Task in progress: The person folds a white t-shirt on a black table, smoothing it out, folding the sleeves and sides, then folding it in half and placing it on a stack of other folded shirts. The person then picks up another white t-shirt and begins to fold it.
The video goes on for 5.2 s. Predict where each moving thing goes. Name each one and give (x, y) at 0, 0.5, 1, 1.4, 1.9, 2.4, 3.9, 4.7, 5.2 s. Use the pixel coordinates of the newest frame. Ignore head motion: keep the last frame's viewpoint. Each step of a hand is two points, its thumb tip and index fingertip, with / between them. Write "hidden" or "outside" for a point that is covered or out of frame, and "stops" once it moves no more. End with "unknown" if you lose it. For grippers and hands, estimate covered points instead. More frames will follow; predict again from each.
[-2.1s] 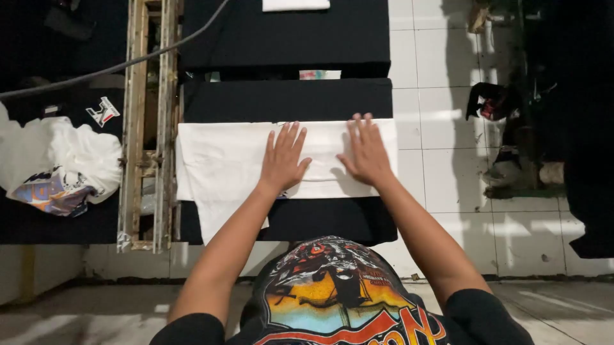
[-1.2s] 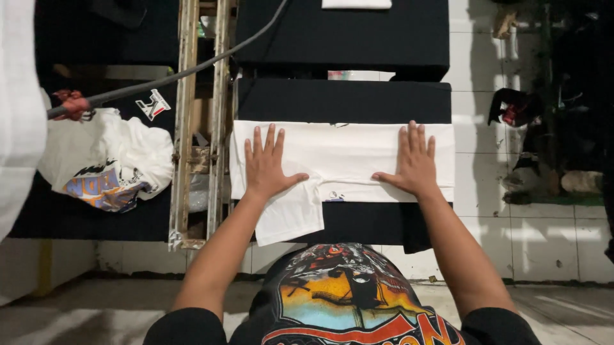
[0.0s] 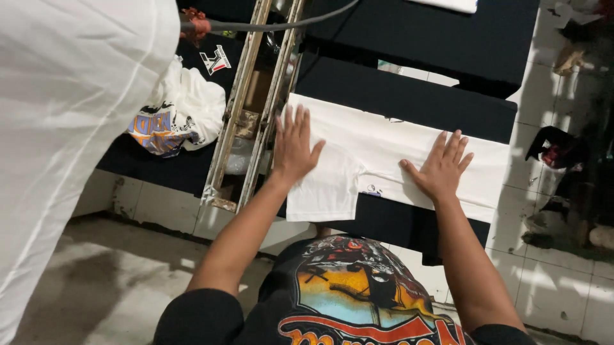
left hand: (327, 141)/(308, 110) (308, 225)/(306, 201) (290, 215)/(294, 216) (289, 220)/(294, 219) (289, 224)/(290, 224) (332, 166)/(331, 146) (341, 158)/(330, 123) (421, 161)/(420, 132) (452, 167)/(452, 131)
right hand: (402, 161)/(444, 132) (349, 223)/(349, 208) (347, 218)/(345, 215) (347, 224)/(347, 223) (350, 226)/(347, 221) (325, 197)/(337, 162) (334, 174)/(349, 141) (419, 165)/(441, 143) (527, 175)/(517, 173)

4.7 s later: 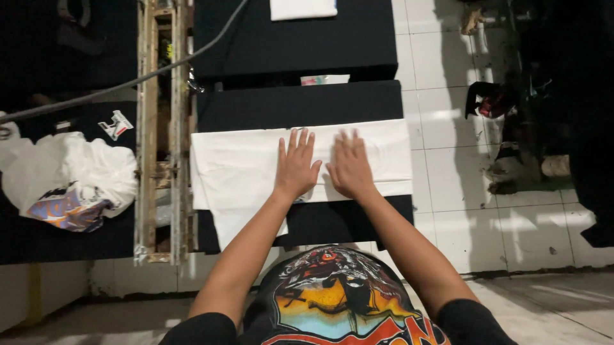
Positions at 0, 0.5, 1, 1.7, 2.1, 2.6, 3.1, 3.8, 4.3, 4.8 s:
white t-shirt: (305, 165) (305, 165) (305, 165) (305, 169) (307, 170) (313, 165) (324, 164) (331, 166) (328, 167) (300, 167)
left hand: (322, 161)/(313, 135) (355, 156)/(342, 125) (421, 176)/(411, 143) (416, 170)/(410, 165) (413, 170)/(418, 144) (416, 174)/(416, 152) (415, 181)/(413, 173) (423, 178)/(407, 138) (408, 160)/(395, 131) (343, 136)/(352, 144)
right hand: (325, 164)/(337, 138) (433, 141)/(428, 141) (405, 141)/(392, 124) (410, 133)/(401, 126) (422, 134)/(420, 133) (423, 161)/(418, 140) (441, 170)/(438, 138) (451, 175)/(454, 126) (440, 176)/(446, 119) (376, 184)/(368, 137)

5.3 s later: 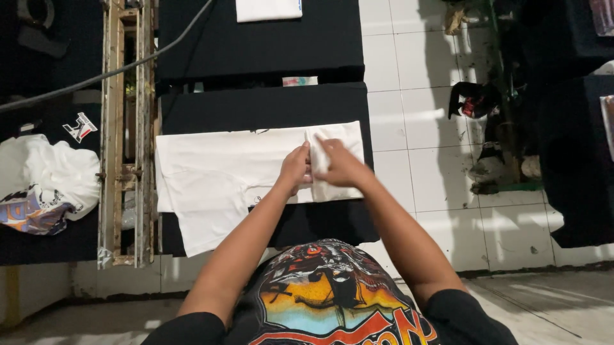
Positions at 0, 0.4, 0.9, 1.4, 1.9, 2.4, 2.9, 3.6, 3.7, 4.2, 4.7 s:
left hand: (310, 142)/(313, 148) (325, 174)/(305, 161) (316, 191)/(301, 179) (322, 192)/(305, 181) (313, 194)/(297, 183) (315, 192)/(305, 182) (312, 186)/(307, 179) (336, 154)/(322, 125) (327, 150)/(309, 124) (316, 168)/(315, 146) (317, 197)/(314, 199)
right hand: (315, 175)/(317, 137) (341, 137)/(335, 126) (324, 129)/(323, 125) (315, 133)/(314, 127) (308, 134)/(309, 128) (344, 184)/(334, 134) (342, 209)/(335, 170) (347, 149)/(349, 124) (352, 144)/(357, 116) (340, 194)/(343, 159) (357, 193)/(361, 191)

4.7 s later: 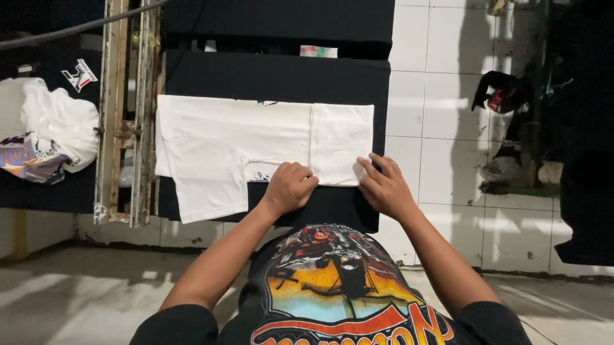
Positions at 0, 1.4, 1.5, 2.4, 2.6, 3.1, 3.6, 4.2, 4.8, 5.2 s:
left hand: (317, 182)/(313, 183) (350, 145)/(341, 113) (347, 145)/(333, 110) (321, 141)/(314, 116) (293, 144)/(281, 120) (215, 214)/(203, 186) (186, 222)/(191, 209) (179, 210)/(181, 206) (171, 133)/(174, 137) (171, 135)/(172, 125)
right hand: (358, 183)/(363, 182) (358, 153)/(361, 138) (352, 142)/(355, 114) (332, 179)/(343, 134) (316, 180)/(324, 138) (270, 191)/(267, 171) (219, 211)/(224, 209) (220, 203)/(215, 200) (232, 141)/(225, 120) (232, 134)/(225, 124)

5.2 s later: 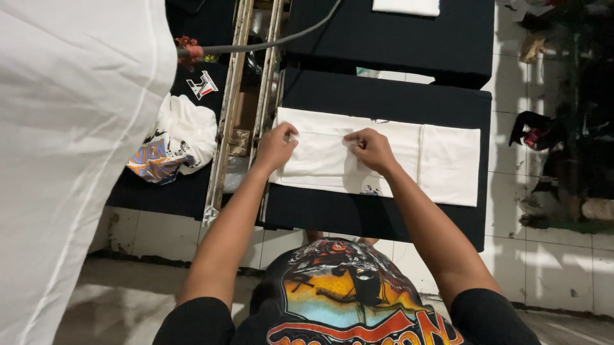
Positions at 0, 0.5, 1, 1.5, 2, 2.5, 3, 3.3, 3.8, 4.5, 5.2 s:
left hand: (296, 144)/(297, 135) (294, 140)/(297, 125) (295, 139)/(297, 122) (324, 145)/(322, 123) (317, 154)/(288, 122) (327, 147)/(301, 116) (333, 145)/(308, 116) (364, 163)/(354, 130) (410, 185)/(404, 151) (487, 188)/(463, 165) (477, 165)/(443, 160)
right hand: (354, 147)/(347, 137) (351, 141)/(345, 128) (350, 142)/(346, 128) (327, 156)/(333, 126) (319, 168)/(335, 127) (318, 171)/(335, 128) (346, 150)/(361, 119) (437, 165)/(462, 143) (459, 177)/(464, 150) (463, 153)/(449, 135) (469, 163)/(441, 142)

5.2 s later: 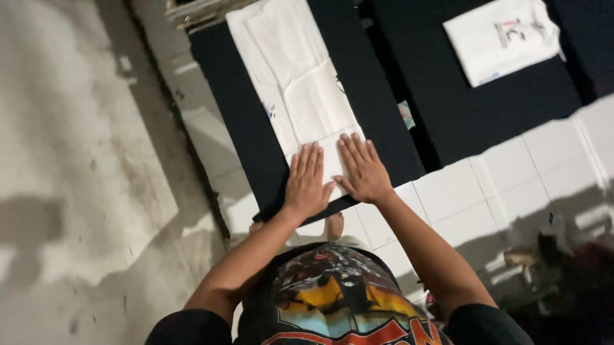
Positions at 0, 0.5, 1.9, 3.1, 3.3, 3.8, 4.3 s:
left hand: (336, 184)/(321, 149) (343, 182)/(330, 159) (319, 191)/(288, 172) (339, 194)/(334, 179) (342, 195)/(335, 179) (330, 193)/(333, 183) (323, 200)/(322, 179)
right hand: (334, 178)/(339, 142) (342, 179)/(340, 146) (359, 170)/(364, 134) (355, 195)/(345, 183) (358, 184)/(349, 178) (367, 175)/(357, 170) (368, 171)/(361, 167)

